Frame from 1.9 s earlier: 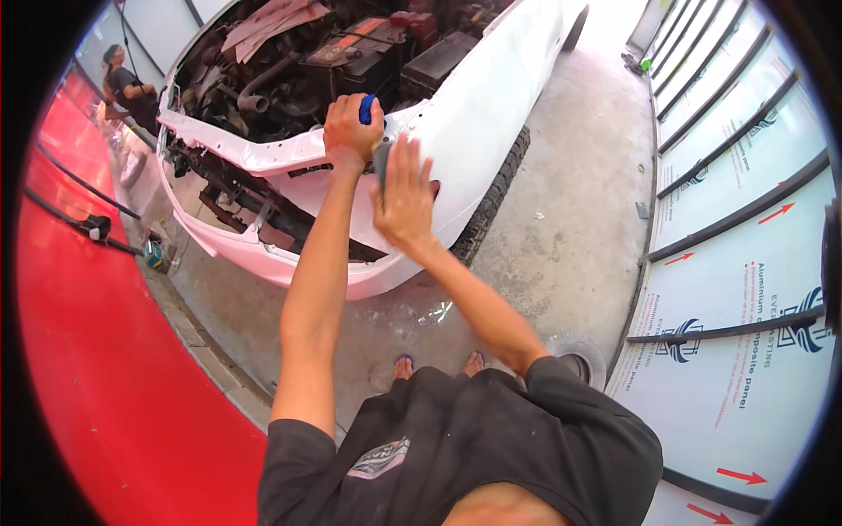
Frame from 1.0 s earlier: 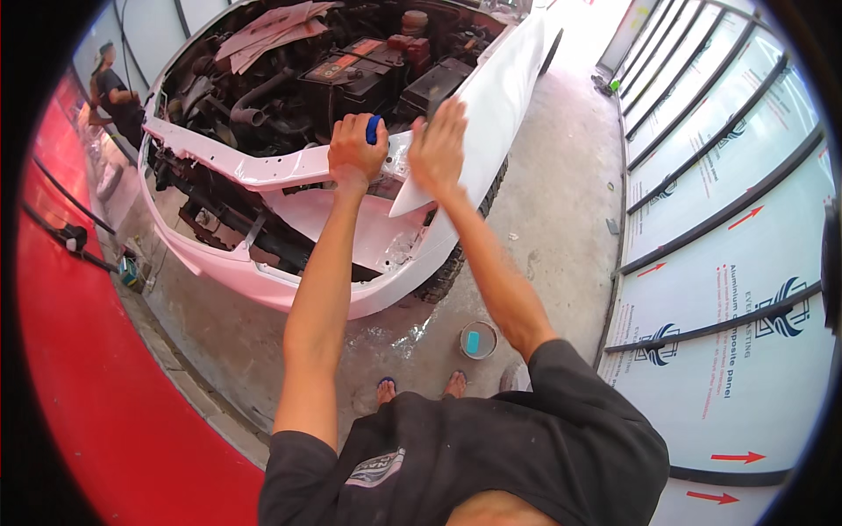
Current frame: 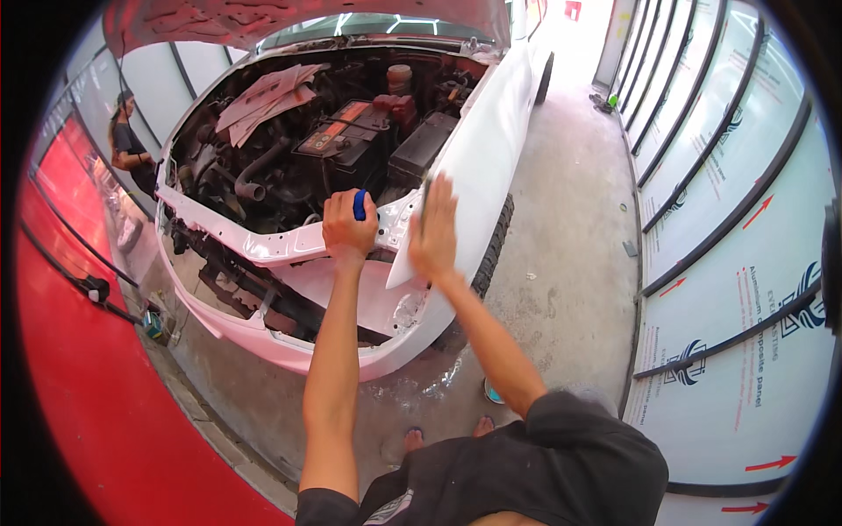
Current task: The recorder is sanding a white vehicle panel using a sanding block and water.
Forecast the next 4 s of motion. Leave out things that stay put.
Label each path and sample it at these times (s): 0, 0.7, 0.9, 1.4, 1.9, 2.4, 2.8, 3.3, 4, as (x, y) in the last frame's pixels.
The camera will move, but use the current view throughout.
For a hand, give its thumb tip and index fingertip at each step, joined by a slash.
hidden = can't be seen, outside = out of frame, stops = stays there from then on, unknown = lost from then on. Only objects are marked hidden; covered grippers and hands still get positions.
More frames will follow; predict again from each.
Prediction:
dark gray sanding block: (426, 197) (455, 195) (465, 178) (473, 193) (458, 229) (492, 184) (493, 198) (463, 252) (471, 244)
left hand: (373, 193)/(366, 191) (372, 194)/(365, 191) (375, 193)/(368, 189) (370, 196)/(362, 192) (363, 196)/(356, 191) (367, 192)/(359, 187) (362, 193)/(354, 189) (358, 195)/(351, 191) (354, 194)/(348, 191)
right hand: (425, 201)/(450, 170) (440, 208)/(466, 178) (449, 193)/(474, 163) (457, 206)/(485, 183) (447, 226)/(479, 203) (465, 204)/(498, 185) (469, 212)/(500, 198) (457, 247)/(488, 231) (462, 243)/(493, 231)

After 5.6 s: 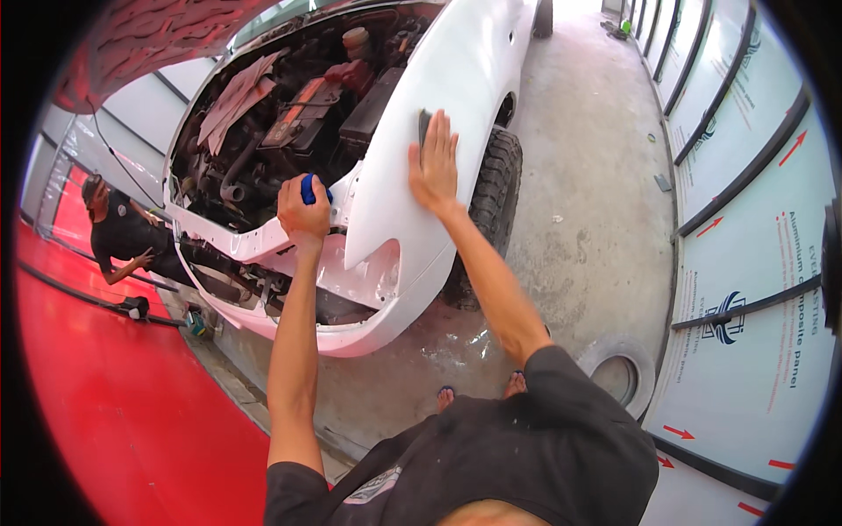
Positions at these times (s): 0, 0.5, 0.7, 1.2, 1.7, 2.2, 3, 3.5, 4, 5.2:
dark gray sanding block: (425, 130) (419, 192) (432, 152) (449, 159) (417, 242) (463, 195) (438, 186) (419, 157) (357, 201) (426, 173)
blue cloth: (309, 189) (303, 197) (306, 195) (306, 193) (302, 194) (313, 183) (314, 186) (314, 187) (307, 193) (293, 204)
right hand: (405, 164)/(431, 130) (404, 199)/(435, 167) (417, 169)/(447, 142) (427, 183)/(456, 159) (409, 237)/(441, 214) (433, 211)/(466, 196) (415, 208)/(449, 187) (394, 179)/(430, 157) (349, 208)/(373, 165) (413, 190)/(439, 157)

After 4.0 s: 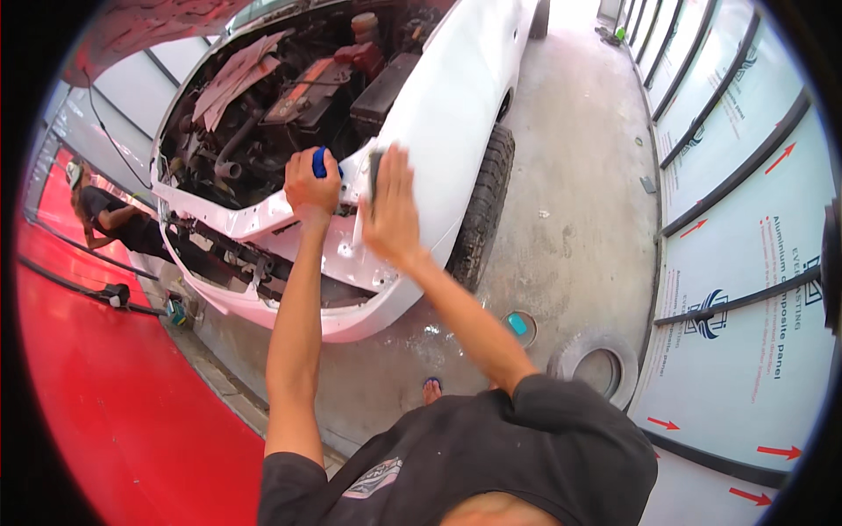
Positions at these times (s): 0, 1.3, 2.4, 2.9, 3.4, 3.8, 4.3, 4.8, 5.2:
dark gray sanding block: (375, 174) (444, 154) (535, 199) (637, 268) (588, 226) (541, 242) (548, 265) (536, 286) (530, 296)
blue cloth: (320, 163) (305, 173) (562, 208) (641, 276) (598, 241) (562, 247) (556, 234) (538, 266) (527, 288)
left hand: (328, 151)/(320, 148) (310, 161)/(303, 158) (579, 214)/(566, 199) (523, 351)/(522, 358) (558, 384)/(557, 384) (525, 325)/(524, 329) (535, 253)/(536, 252) (561, 285)/(559, 294) (533, 291)/(533, 294)
right hand: (365, 181)/(395, 139) (429, 169)/(457, 139) (550, 195)/(527, 205) (632, 263)/(634, 268) (586, 226)/(586, 238) (546, 234)/(550, 250) (537, 245)/(559, 252) (550, 288)/(545, 285) (530, 293)/(525, 293)

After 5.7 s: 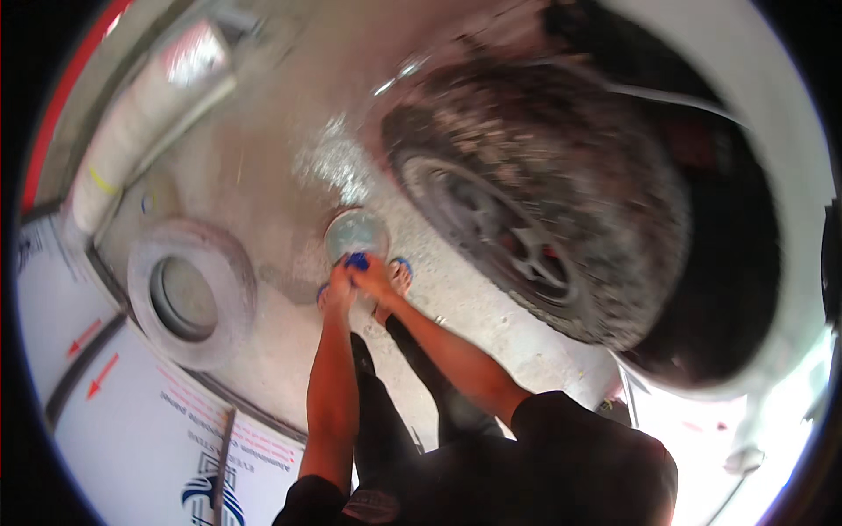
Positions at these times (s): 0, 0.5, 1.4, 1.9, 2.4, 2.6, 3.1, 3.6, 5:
dark gray sanding block: (369, 219) (672, 46) (731, 202) (810, 259) hidden hidden hidden hidden hidden
blue cloth: (358, 262) (791, 190) hidden hidden hidden hidden (812, 345) stops
left hand: (319, 273)/(326, 269) (676, 125)/(669, 102) (734, 233)/(720, 179) unknown
right hand: (319, 281)/(327, 271) (781, 226)/(789, 177) unknown

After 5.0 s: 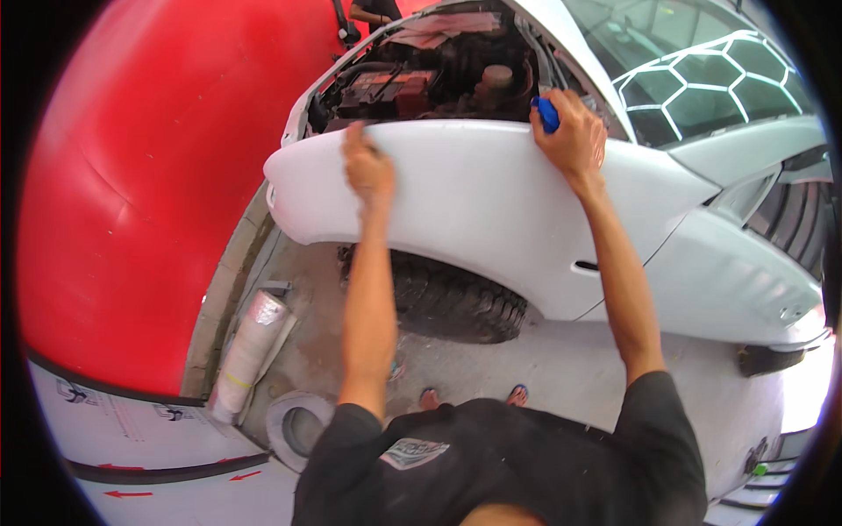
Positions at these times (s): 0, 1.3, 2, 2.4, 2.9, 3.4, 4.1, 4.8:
dark gray sanding block: (367, 138) (316, 144) (336, 151) (370, 155) (427, 173) (349, 150) (338, 143) (427, 173)
left hand: (383, 141)/(375, 122) (330, 145)/(321, 136) (368, 152)/(334, 138) (401, 158)/(362, 143) (435, 180)/(392, 154) (376, 152)/(340, 143) (366, 164)/(345, 144) (422, 193)/(406, 161)

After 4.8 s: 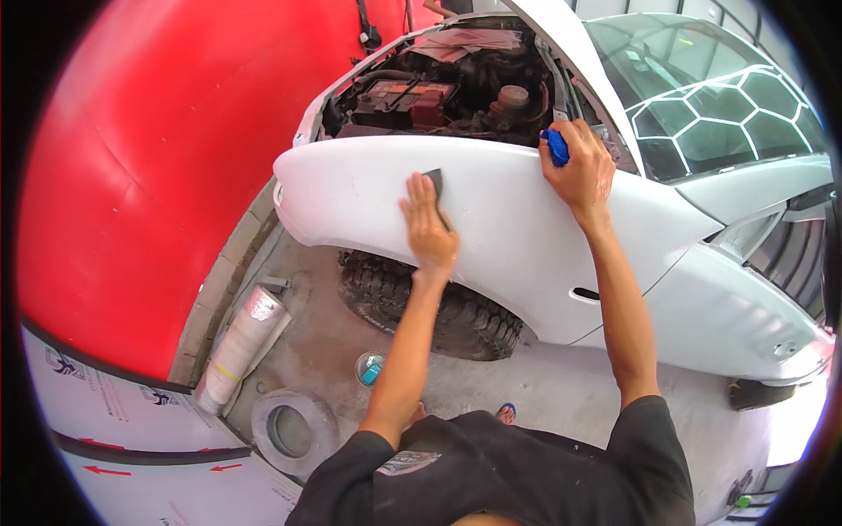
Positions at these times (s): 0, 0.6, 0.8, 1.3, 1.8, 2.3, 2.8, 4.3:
dark gray sanding block: (434, 185) (395, 155) (388, 151) (363, 162) (424, 204) (332, 181) (351, 193) (321, 178)
left hand: (427, 204)/(415, 171) (418, 181)/(403, 153) (395, 172)/(381, 146) (377, 181)/(357, 163) (429, 210)/(392, 181) (367, 191)/(336, 175) (386, 197)/(352, 180) (344, 184)/(317, 172)

